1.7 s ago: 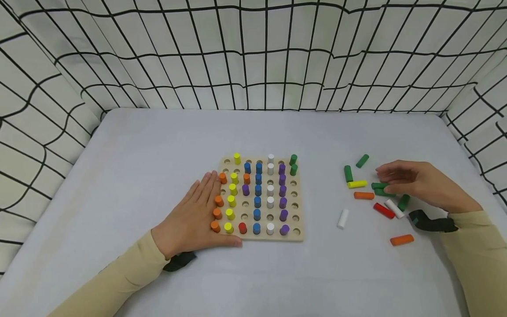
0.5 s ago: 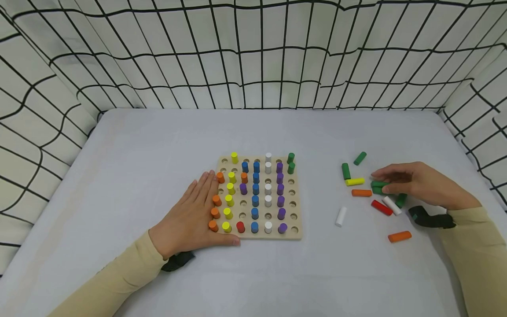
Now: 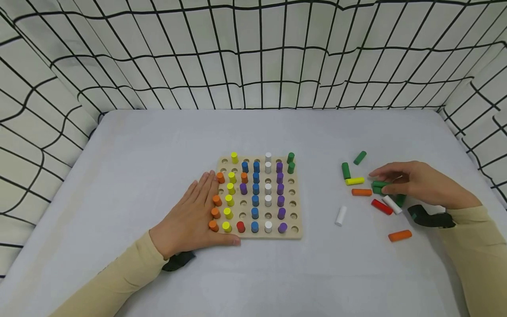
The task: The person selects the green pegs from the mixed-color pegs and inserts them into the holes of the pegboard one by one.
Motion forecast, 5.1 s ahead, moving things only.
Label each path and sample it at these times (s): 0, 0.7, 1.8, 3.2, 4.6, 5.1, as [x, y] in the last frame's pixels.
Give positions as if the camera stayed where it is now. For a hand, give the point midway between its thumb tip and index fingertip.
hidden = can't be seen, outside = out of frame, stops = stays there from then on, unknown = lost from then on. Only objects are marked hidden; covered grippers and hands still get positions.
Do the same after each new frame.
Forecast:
green peg: [379, 184] [381, 182] [378, 169] [345, 144] [299, 141] [293, 157]
right hand: [365, 184] [364, 184] [364, 171] [332, 146] [286, 143] [282, 159]

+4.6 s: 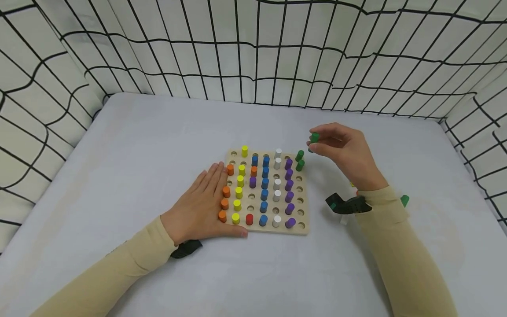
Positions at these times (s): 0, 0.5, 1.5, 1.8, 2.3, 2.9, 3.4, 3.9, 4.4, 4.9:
green peg: [314, 139] [305, 155] [303, 172] [303, 173] stops
right hand: [300, 140] [294, 155] [292, 172] [291, 173] [290, 174] [290, 173] [290, 173] [289, 174] [288, 174] [297, 171]

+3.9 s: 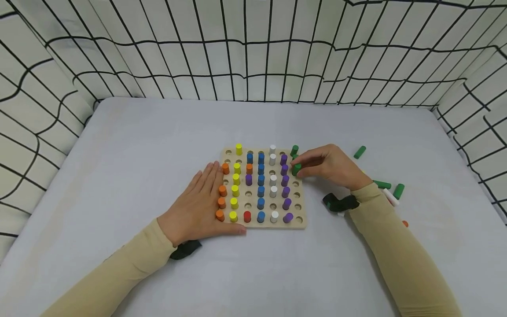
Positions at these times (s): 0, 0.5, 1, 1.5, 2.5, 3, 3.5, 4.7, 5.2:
right hand: [284, 170] [283, 170] [292, 167] [313, 156] [353, 165] [366, 173] [369, 178] stops

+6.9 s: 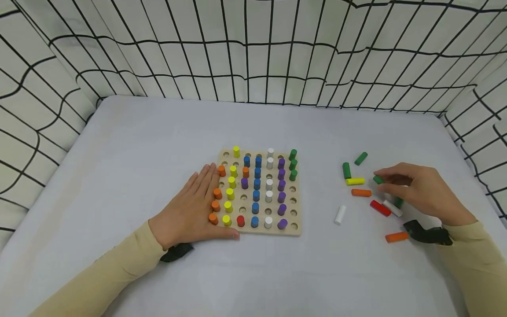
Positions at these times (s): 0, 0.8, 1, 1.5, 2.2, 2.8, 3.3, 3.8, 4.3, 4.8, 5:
green peg: [379, 181] [367, 177] [359, 178] [343, 179] [326, 181] [318, 184] [311, 183] [302, 182] [298, 183] stops
right hand: [367, 183] [354, 179] [347, 180] [333, 182] [315, 184] [306, 188] [301, 184] [293, 183] [289, 184] stops

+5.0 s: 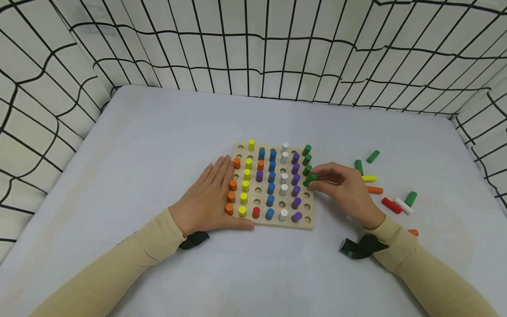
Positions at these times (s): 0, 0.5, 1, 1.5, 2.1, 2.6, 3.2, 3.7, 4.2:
right hand: [300, 179] [299, 181] [300, 181] [304, 180] [326, 163] [347, 153] [384, 144] [404, 156] [409, 172]

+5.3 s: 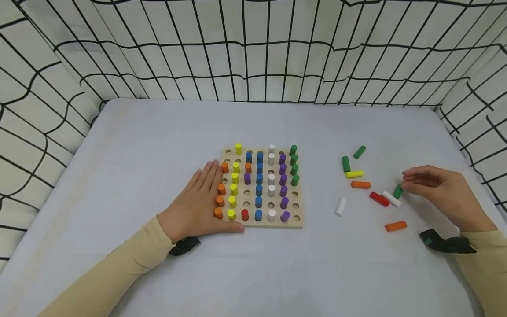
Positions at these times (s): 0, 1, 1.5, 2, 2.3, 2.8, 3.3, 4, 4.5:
green peg: [398, 191] [393, 188] [389, 187] [387, 186] [388, 186] [386, 187] [389, 187] [389, 183] [384, 176]
right hand: [389, 180] [381, 182] [377, 178] [373, 180] [375, 181] [373, 183] [374, 184] [374, 180] [372, 172]

